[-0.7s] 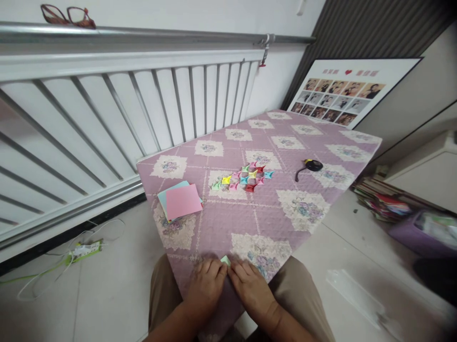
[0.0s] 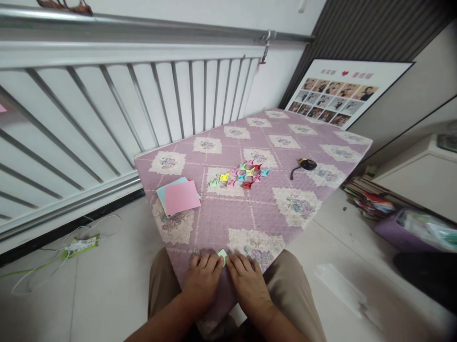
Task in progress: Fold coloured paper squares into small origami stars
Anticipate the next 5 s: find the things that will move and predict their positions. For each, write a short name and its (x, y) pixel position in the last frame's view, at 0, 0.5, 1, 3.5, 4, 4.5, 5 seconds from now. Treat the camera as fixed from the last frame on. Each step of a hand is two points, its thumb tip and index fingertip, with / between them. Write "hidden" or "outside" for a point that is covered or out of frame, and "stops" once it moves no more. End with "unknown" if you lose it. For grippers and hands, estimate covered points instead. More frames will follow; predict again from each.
left hand: (219, 273)/(224, 260) (216, 271)/(222, 260) (214, 271)/(218, 257) (234, 253)/(232, 251) (229, 269)/(229, 268) (226, 267)/(228, 270) (225, 264)/(224, 269)
right hand: (233, 271)/(225, 258) (230, 274)/(221, 260) (220, 279)/(220, 261) (234, 251)/(235, 240) (237, 265)/(234, 265) (233, 266)/(231, 267) (235, 263)/(236, 265)

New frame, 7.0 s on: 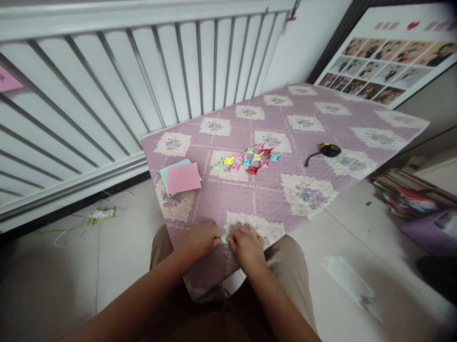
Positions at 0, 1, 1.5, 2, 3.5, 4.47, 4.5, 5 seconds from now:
left hand: (219, 238)/(217, 239) (220, 255)/(227, 241) (221, 255)/(227, 243) (222, 258)/(225, 244) (212, 246)/(217, 241) (216, 243)/(219, 247) (216, 242)/(218, 246) (214, 241)/(216, 242)
right hand: (230, 237)/(233, 241) (232, 237)/(234, 241) (232, 237)/(235, 241) (229, 255)/(223, 242) (233, 245)/(231, 248) (234, 245)/(236, 254) (235, 245)/(237, 254) (239, 244)/(239, 244)

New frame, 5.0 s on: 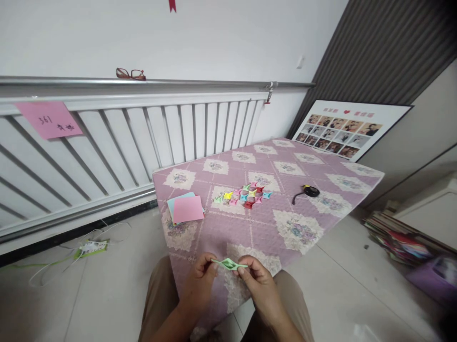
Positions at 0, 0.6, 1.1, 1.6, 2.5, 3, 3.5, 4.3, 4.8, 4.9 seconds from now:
light green origami star: (229, 265) (225, 280) (220, 279) (236, 257) (237, 208) stops
left hand: (216, 265)/(217, 267) (213, 280)/(218, 282) (213, 279)/(218, 283) (196, 242)/(203, 237) (200, 240)/(206, 236) (200, 239)/(206, 236) (200, 240)/(206, 236) (197, 232)/(202, 228) (192, 217)/(195, 217) (192, 216)/(194, 218)
right hand: (238, 265)/(237, 268) (236, 283)/(230, 276) (227, 277)/(221, 275) (242, 256)/(238, 259) (241, 206)/(239, 207) (244, 205)/(241, 205) (250, 219)/(247, 221) (233, 247)/(232, 237) stops

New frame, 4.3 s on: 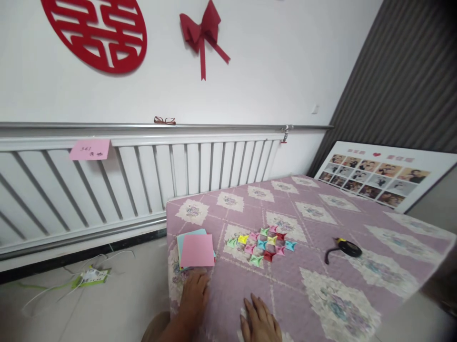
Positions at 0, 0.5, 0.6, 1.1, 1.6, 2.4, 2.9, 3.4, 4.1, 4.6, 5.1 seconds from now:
pink paper square: (197, 250) (198, 246) (198, 245) (198, 244) (200, 249) (213, 283) outside outside outside outside outside
left hand: (202, 284)/(209, 279) (199, 262)/(202, 262) (199, 260)/(200, 262) (199, 256)/(197, 253) (199, 254)/(197, 250) (190, 311)/(197, 306) outside outside outside unknown
right hand: (245, 316)/(244, 299) (246, 315)/(244, 300) (246, 315)/(245, 299) (246, 316)/(245, 300) (246, 316)/(244, 300) (247, 315)/(246, 296) outside/(237, 316) outside outside outside outside

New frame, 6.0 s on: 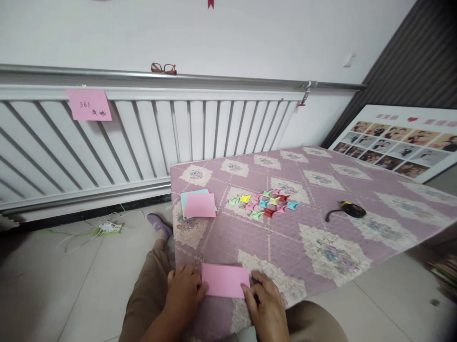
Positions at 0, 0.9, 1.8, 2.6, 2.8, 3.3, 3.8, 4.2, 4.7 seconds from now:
left hand: (203, 281)/(200, 289) (202, 276)/(200, 286) (203, 276)/(199, 285) (201, 278)/(199, 280) (207, 282)/(212, 281) (217, 298)/(228, 296) (219, 300)/(229, 296) (218, 299)/(224, 296) (199, 297)/(211, 295)
right hand: (244, 285)/(248, 293) (243, 281)/(247, 291) (244, 280)/(248, 291) (245, 283)/(247, 291) (245, 283)/(248, 291) (246, 284)/(249, 293) (253, 282)/(250, 276) (230, 306)/(223, 291) (219, 313)/(218, 292)

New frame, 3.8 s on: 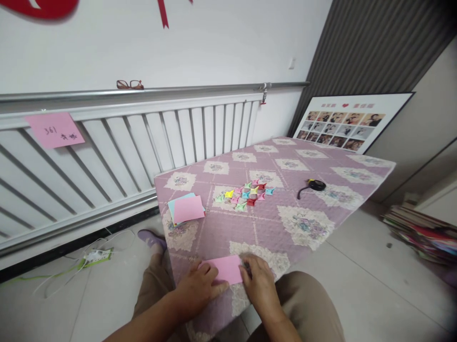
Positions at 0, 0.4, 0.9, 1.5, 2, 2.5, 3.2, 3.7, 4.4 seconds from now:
pink paper square: (224, 270) (224, 268) (221, 271) (221, 272) (219, 269) (221, 270) (214, 273) (213, 290) (216, 288)
left hand: (218, 290)/(226, 284) (217, 289)/(222, 286) (199, 294)/(210, 288) (186, 295)/(201, 290) (189, 298)/(201, 292) (206, 267)/(209, 256) (202, 275)/(200, 277) (199, 291)/(200, 277) (203, 301)/(210, 297)
right hand: (244, 265)/(242, 261) (228, 292)/(220, 281) (220, 303)/(216, 283) (253, 288)/(248, 278) (215, 291)/(210, 284) (218, 289)/(212, 285) (230, 287)/(223, 282) (226, 289)/(219, 288) (233, 293)/(224, 290)

